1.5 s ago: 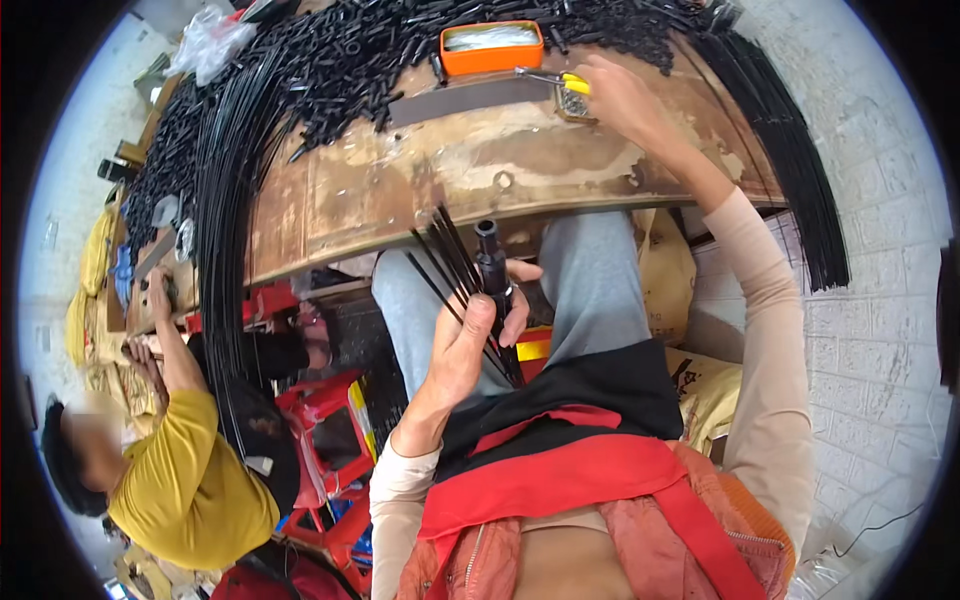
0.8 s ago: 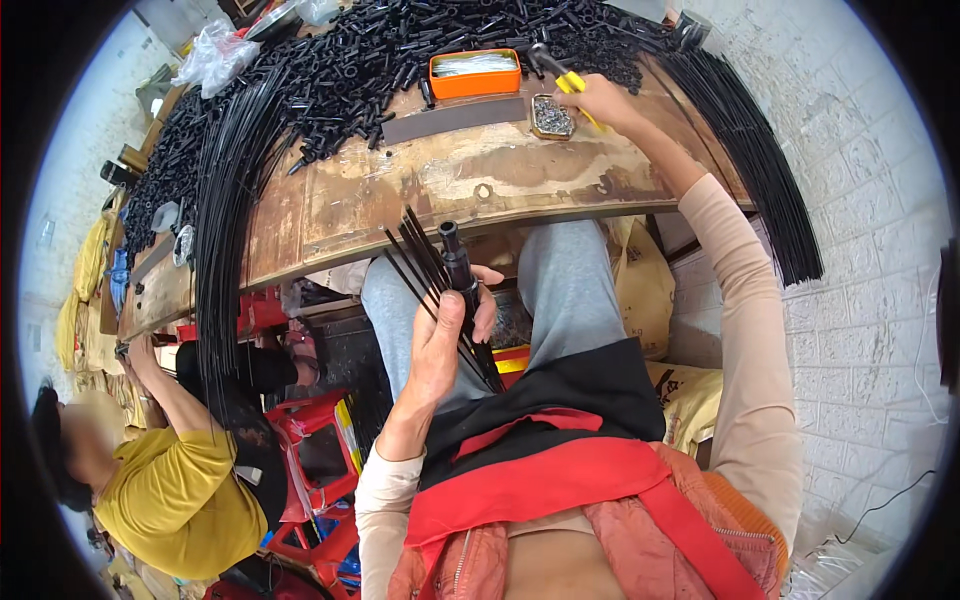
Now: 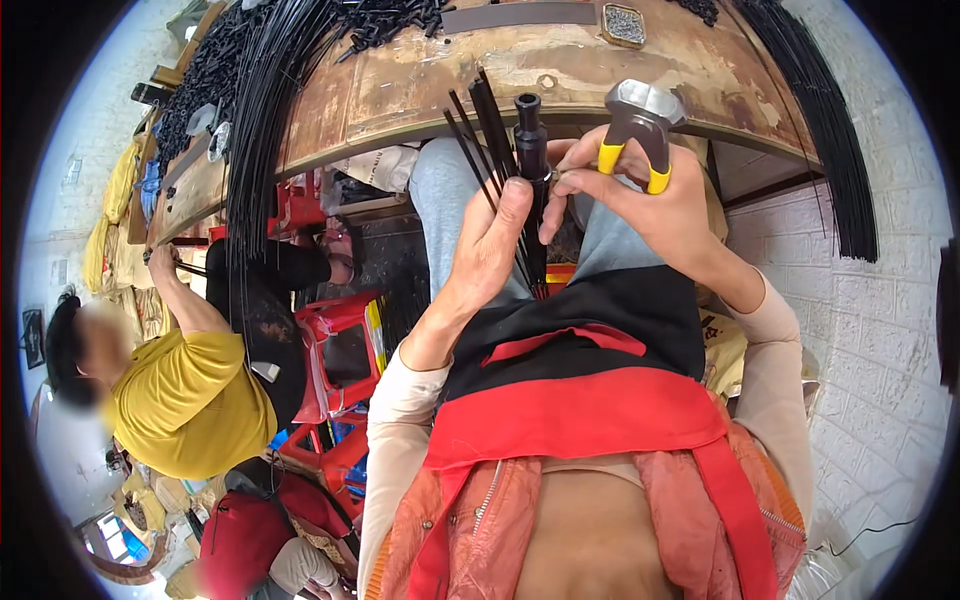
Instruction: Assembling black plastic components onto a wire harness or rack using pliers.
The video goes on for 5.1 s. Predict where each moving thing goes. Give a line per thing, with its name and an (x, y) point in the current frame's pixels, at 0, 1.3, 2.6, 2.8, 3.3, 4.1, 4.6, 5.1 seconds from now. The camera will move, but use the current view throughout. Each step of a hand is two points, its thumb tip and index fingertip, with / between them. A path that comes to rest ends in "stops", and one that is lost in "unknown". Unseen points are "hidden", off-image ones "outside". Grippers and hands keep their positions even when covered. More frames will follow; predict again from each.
yellow-handled pliers: (638, 135) (601, 120) (627, 190) (622, 162) (637, 74) stops
black umbrella rib assembly with runner: (519, 177) (501, 155) (505, 161) (529, 145) (383, 151) (612, 225) (572, 217) (584, 200)
left hand: (517, 178)/(558, 154) (499, 150)/(547, 125) (497, 153)/(560, 161) (515, 133)/(573, 146) (253, 118)/(297, 86) (563, 190)/(579, 203) (579, 179)/(567, 163) (579, 167)/(577, 154)
right hand: (580, 180)/(576, 163) (554, 158)/(557, 142) (627, 207)/(628, 204) (626, 179)/(637, 168) (598, 158)/(596, 134) (652, 216)/(668, 193) (588, 182)/(598, 169) (600, 161)/(608, 151)

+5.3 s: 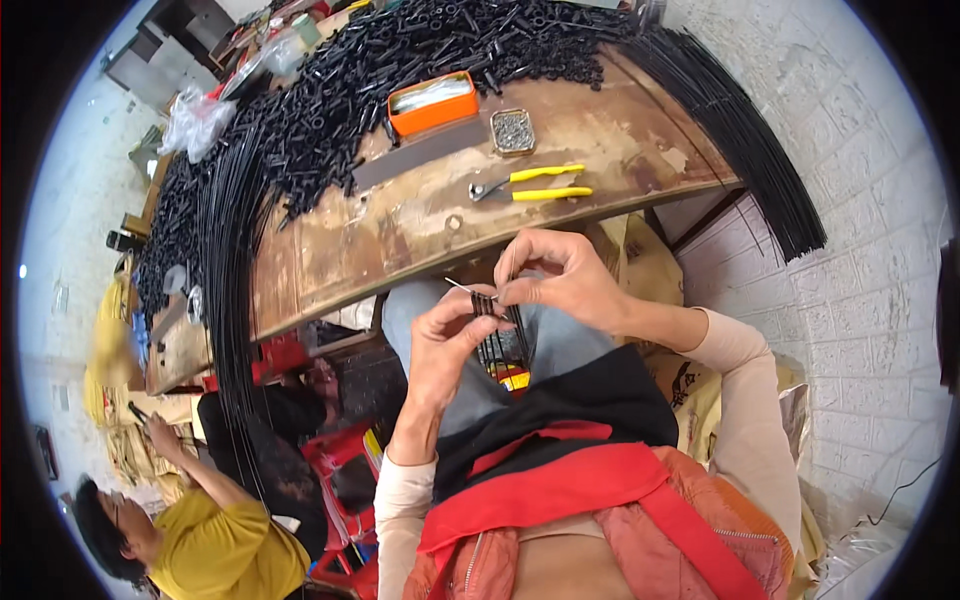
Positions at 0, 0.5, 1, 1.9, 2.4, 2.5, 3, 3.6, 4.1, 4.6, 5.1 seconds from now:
black umbrella rib assembly with runner: (498, 333) (500, 292) (512, 289) (528, 338) (526, 344) (532, 336) (580, 325) (489, 304) (461, 321) (449, 312) (419, 289)
round black plastic cap: hidden hidden (509, 191) (548, 261) (542, 257) (554, 253) (603, 264) (449, 235) (415, 243) (407, 244) (381, 235)
left hand: (494, 322)/(497, 305) (503, 279)/(503, 270) (517, 265)/(520, 243) (540, 302)/(543, 266) (542, 296)/(539, 267) (555, 294)/(551, 267) (582, 286)/(589, 278) (484, 260)/(448, 230) (436, 268)/(423, 231) (428, 251)/(422, 229) (401, 240)/(404, 224)
right hand: (507, 293)/(510, 282) (542, 82)/(539, 73) (521, 184)/(509, 175) (563, 252)/(554, 245) (558, 272)/(551, 254) (571, 275)/(567, 249) (606, 284)/(611, 254) (498, 298)/(490, 287) (457, 315)/(459, 314) (450, 312)/(457, 308) (544, 199)/(541, 169)

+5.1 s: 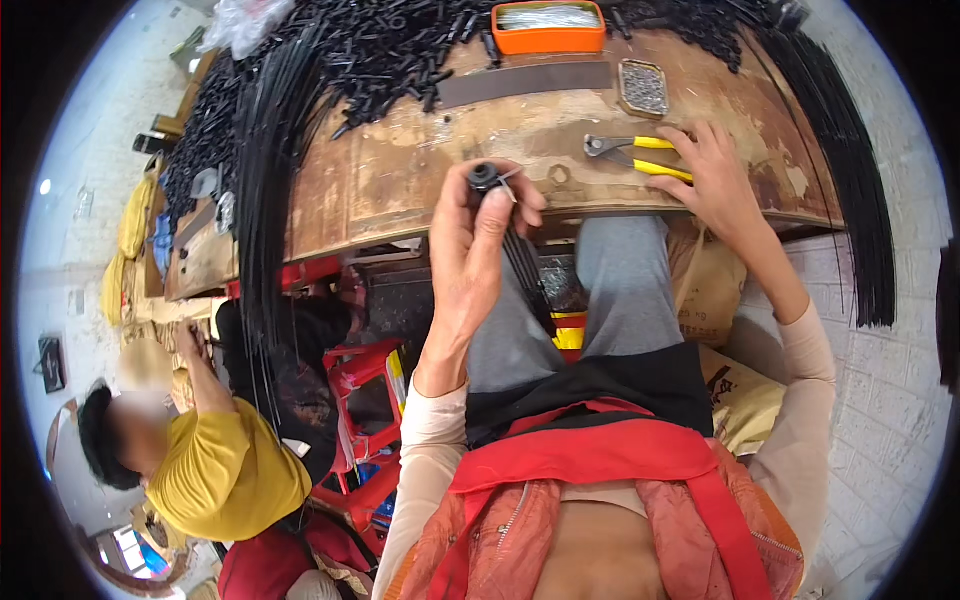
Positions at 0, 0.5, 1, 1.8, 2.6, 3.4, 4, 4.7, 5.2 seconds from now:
yellow-handled pliers: (639, 153) (654, 250) (629, 365) (651, 436) (621, 386) (628, 364) (630, 370) (632, 79) (673, 71)
black umbrella rib assembly with runner: (519, 258) (531, 352) (544, 405) (552, 418) (538, 370) (539, 388) (541, 369) (530, 273) (535, 351)
round black plastic cap: (482, 178) (499, 272) (530, 346) (548, 367) (528, 324) (527, 331) (527, 325) (509, 217) (516, 286)
left hand: (508, 192)/(512, 171) (542, 291)/(549, 236) (576, 373)/(577, 297) (581, 401)/(603, 346) (566, 351)/(570, 312) (559, 357)/(573, 314) (552, 345)/(557, 306) (524, 223)/(544, 200) (533, 300)/(556, 250)
right hand: (662, 175)/(667, 141) (652, 258)/(631, 234) (654, 314)/(640, 285) (659, 443)/(640, 399) (634, 363)/(617, 360) (651, 353)/(640, 313) (632, 369)/(649, 347) (651, 91)/(645, 77) (640, 74)/(629, 77)

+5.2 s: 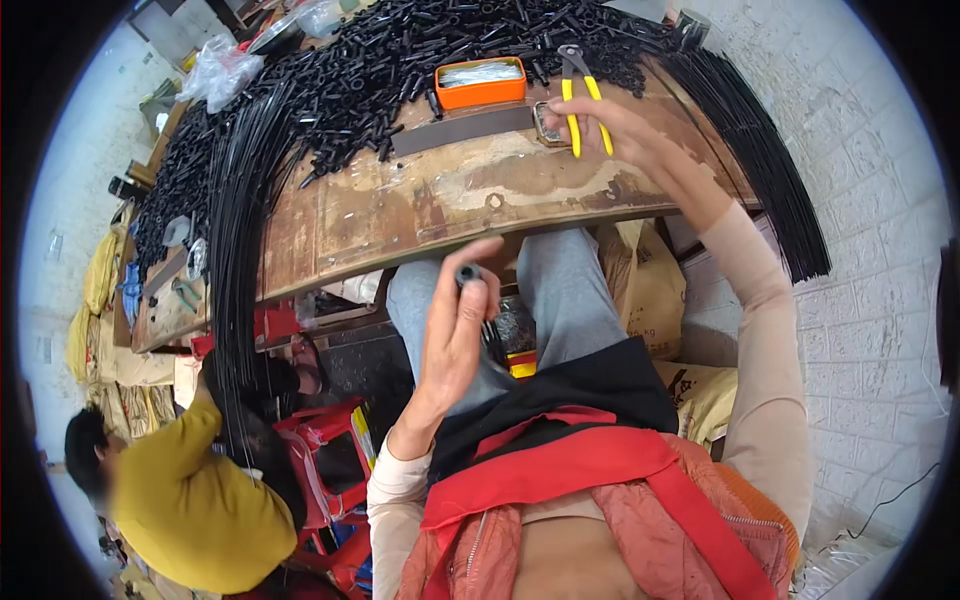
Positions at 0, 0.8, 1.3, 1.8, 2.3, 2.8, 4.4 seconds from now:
yellow-handled pliers: (581, 99) (575, 244) (574, 247) (576, 251) (566, 305) (592, 323) (655, 150)
black umbrella rib assembly with runner: (490, 330) (512, 389) (505, 388) (500, 380) (494, 364) (501, 374) (404, 459)
round black plastic cap: (468, 276) (495, 289) (490, 288) (489, 287) (483, 269) (491, 291) hidden
left hand: (483, 283)/(498, 246) (488, 303)/(522, 250) (489, 301)/(514, 247) (484, 299)/(509, 241) (472, 281)/(514, 276) (487, 307)/(519, 303) (382, 380)/(371, 366)
right hand: (555, 107)/(548, 113) (532, 290)/(521, 291) (520, 293)/(511, 286) (513, 297)/(510, 278) (583, 330)/(579, 317) (590, 340)/(627, 359) (658, 139)/(667, 127)

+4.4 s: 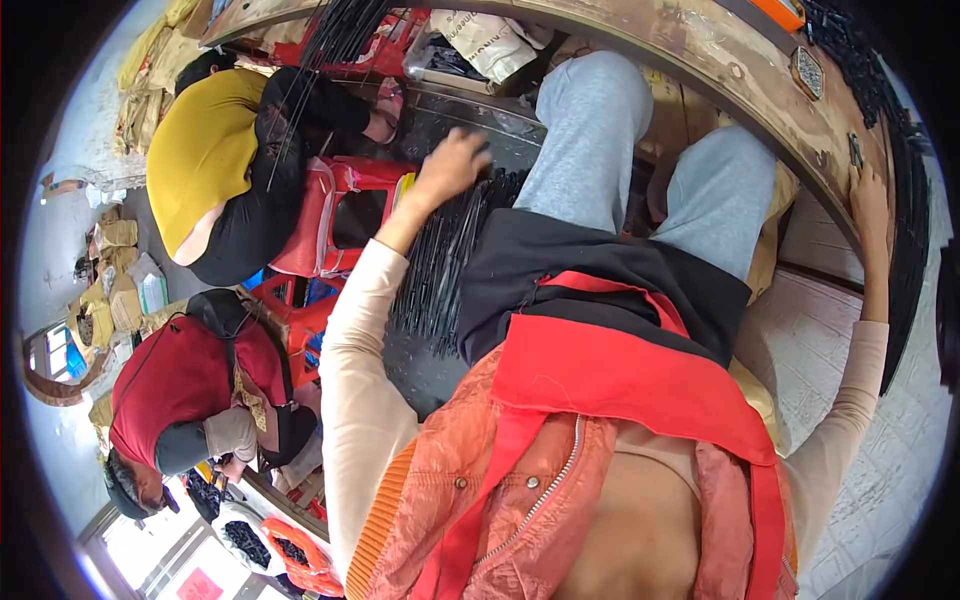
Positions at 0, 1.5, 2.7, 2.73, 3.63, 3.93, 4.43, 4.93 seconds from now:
bundle of thin black ribs: hidden (901, 252) hidden hidden (846, 66) (834, 63) (800, 10) (822, 97)
left hand: (484, 148)/(480, 129) (708, 218)/(724, 214) (843, 79)/(845, 110) (840, 77)/(843, 109) unknown
right hand: (853, 169)/(863, 170) (906, 218)/(906, 230) unknown

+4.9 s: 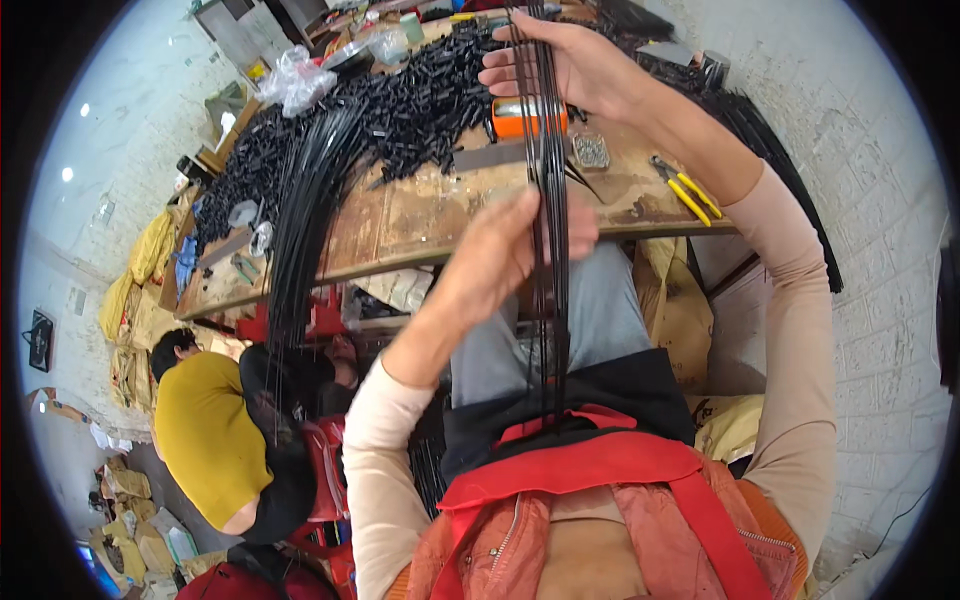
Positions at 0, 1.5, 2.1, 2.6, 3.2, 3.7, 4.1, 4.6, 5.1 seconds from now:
bundle of thin black ribs: (547, 202) (506, 219) (514, 181) (513, 162) (508, 166) (507, 173) (509, 175) (504, 178) (511, 187)
thin silver wire: hidden hidden hidden hidden (523, 132) (517, 139) (525, 141) (527, 143) (508, 169)
left hand: (532, 188)/(573, 196) (487, 160)/(522, 171) (508, 183)/(515, 167) (522, 201)/(528, 175) (515, 159)/(518, 140) (508, 153)/(513, 140) (514, 159)/(519, 144) (508, 159)/(512, 144) (529, 217)/(529, 195)
right hand: (521, 13)/(496, 37) (519, 271)/(511, 265) (518, 249)/(508, 235) (533, 113)/(532, 109) (559, 143)/(531, 122) (581, 162)/(526, 133) (570, 155)/(535, 127) (588, 150)/(559, 129) (561, 126)/(533, 107)

